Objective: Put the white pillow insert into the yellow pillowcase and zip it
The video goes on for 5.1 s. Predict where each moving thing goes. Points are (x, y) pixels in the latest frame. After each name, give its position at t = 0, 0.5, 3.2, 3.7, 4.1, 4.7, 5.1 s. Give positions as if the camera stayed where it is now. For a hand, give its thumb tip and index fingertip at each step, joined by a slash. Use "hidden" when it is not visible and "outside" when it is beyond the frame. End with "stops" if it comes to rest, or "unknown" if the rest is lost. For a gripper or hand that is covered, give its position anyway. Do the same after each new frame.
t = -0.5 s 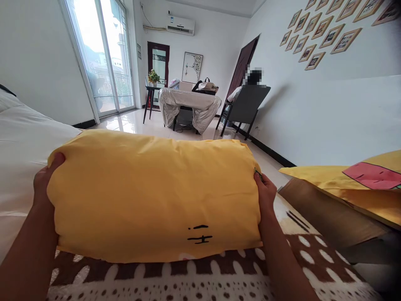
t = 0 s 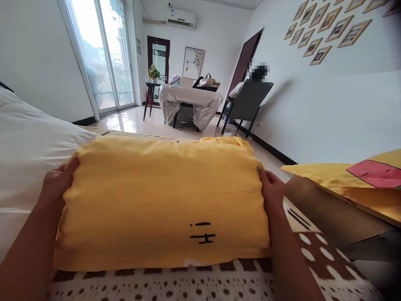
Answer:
yellow zippered pillowcase: (226, 140) (226, 140) (226, 140) (226, 140) (226, 140) (226, 140) (224, 151)
left hand: (82, 165)/(81, 172) (122, 168)/(124, 150) (267, 157)/(266, 128) (177, 150)/(169, 133) (186, 182)/(188, 164) (174, 185)/(179, 173) (170, 185)/(175, 176)
right hand: (258, 171)/(255, 172) (231, 176)/(230, 163) unknown

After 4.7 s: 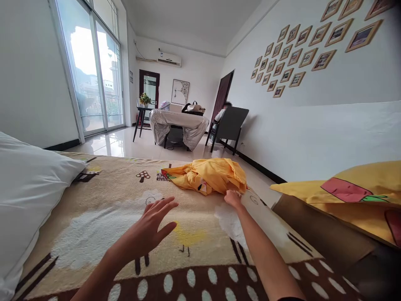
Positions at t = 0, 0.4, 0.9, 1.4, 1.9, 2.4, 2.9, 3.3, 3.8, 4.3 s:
yellow zippered pillowcase: (219, 174) (219, 174) (197, 212) (178, 249) (177, 247) (180, 254) (177, 248) (177, 252) (170, 251) (163, 242)
left hand: (175, 224)/(179, 206) (171, 225)/(175, 211) (174, 231)/(173, 197) (162, 218)/(165, 212) unknown
right hand: (222, 194)/(225, 191) (232, 173)/(227, 174) (204, 236)/(195, 205) (199, 220)/(194, 219) (205, 214)/(203, 217) (204, 216)/(202, 220) (200, 226)/(192, 213) (200, 224)/(194, 219) (183, 283)/(183, 265) (188, 230)/(191, 237)

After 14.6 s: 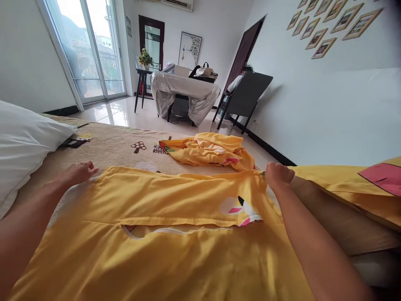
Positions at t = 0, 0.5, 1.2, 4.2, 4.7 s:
yellow zippered pillowcase: (172, 241) (176, 240) (175, 241) hidden (173, 281)
left hand: (97, 168)/(92, 171) (111, 169)/(108, 169) (165, 181)/(169, 172) unknown
right hand: (268, 168)/(268, 170) (250, 182)/(253, 181) (201, 181)/(200, 176) unknown

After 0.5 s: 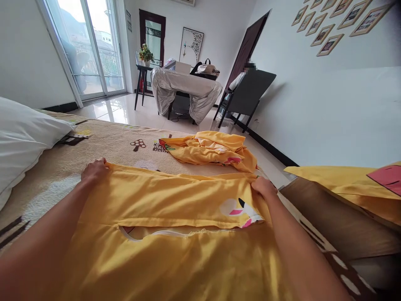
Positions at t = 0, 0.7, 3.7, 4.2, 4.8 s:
yellow zippered pillowcase: (175, 241) (175, 242) hidden (173, 288) (173, 288)
left hand: (110, 167)/(106, 167) (165, 181)/(169, 171) unknown
right hand: (253, 182)/(255, 181) (202, 181)/(201, 176) unknown

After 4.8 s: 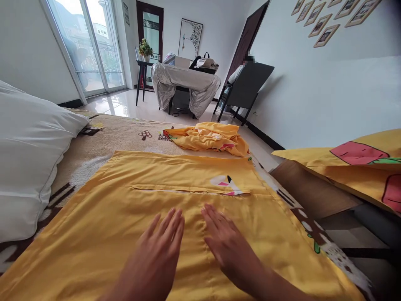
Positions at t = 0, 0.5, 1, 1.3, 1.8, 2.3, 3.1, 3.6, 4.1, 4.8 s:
yellow zippered pillowcase: (182, 222) (182, 221) (183, 221) (180, 213) (179, 210) (180, 207) stops
left hand: (164, 247)/(188, 217) (128, 214)/(137, 195) (181, 185)/(186, 171) (156, 169)/(153, 162) (153, 162)/(155, 154) (158, 160)/(157, 153) (156, 158)/(160, 152) (179, 165)/(180, 158) stops
right hand: (206, 233)/(197, 208) (235, 218)/(230, 202) (192, 181)/(188, 172) (195, 172)/(195, 165) (204, 164)/(205, 159) (207, 166)/(206, 159) (214, 163)/(212, 162) (204, 167)/(204, 160) (224, 164)/(222, 158) (231, 165)/(232, 160)

